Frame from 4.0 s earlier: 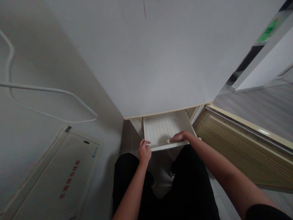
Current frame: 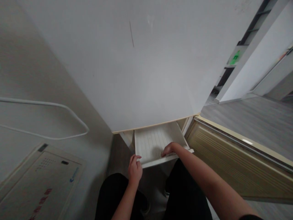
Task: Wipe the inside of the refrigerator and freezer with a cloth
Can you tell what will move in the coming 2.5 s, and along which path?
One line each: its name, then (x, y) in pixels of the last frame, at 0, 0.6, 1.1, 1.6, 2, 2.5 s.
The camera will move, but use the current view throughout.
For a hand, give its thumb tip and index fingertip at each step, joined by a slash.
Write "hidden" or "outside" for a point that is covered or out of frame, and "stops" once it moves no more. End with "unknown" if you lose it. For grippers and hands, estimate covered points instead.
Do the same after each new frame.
white cloth: (166, 155) (157, 156) (148, 157) (155, 158) (191, 147) (141, 165)
left hand: (137, 161)/(141, 158) (136, 160)/(137, 153) (132, 162)/(134, 159) (137, 166)/(135, 162) (141, 167)/(135, 162) (127, 174)/(123, 168)

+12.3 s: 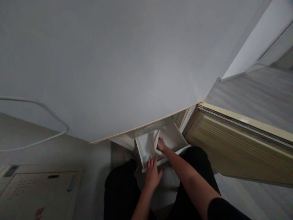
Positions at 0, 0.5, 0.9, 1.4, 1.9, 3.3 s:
white cloth: (156, 142) (152, 146) (149, 147) (165, 137) (151, 146) (152, 147)
left hand: (163, 169)/(161, 159) (161, 166)/(162, 161) (154, 161)/(154, 161) (154, 160)/(155, 164) (154, 163)/(155, 162) (152, 163)/(152, 158)
right hand: (150, 146)/(152, 141) (156, 160)/(153, 145) (150, 157)/(145, 145) (163, 142)/(165, 130) (145, 160)/(143, 147) (146, 160)/(143, 152)

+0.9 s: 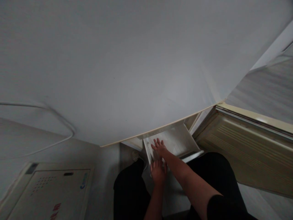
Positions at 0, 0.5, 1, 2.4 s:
white cloth: (157, 149) (173, 138) (159, 147) (160, 149)
right hand: (158, 158)/(152, 146) (172, 143)/(173, 130) (154, 161)/(151, 148) (154, 161)/(151, 153)

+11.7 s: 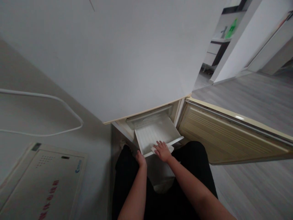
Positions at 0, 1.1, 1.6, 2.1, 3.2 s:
white cloth: (163, 149) hidden (177, 138) hidden (161, 138)
white plastic freezer drawer: (157, 135) (157, 135) (157, 136) (154, 129) (152, 128)
left hand: (139, 149)/(140, 150) (140, 149)/(141, 150) (146, 152)/(148, 153) (151, 134)/(153, 134) (161, 137)/(158, 134)

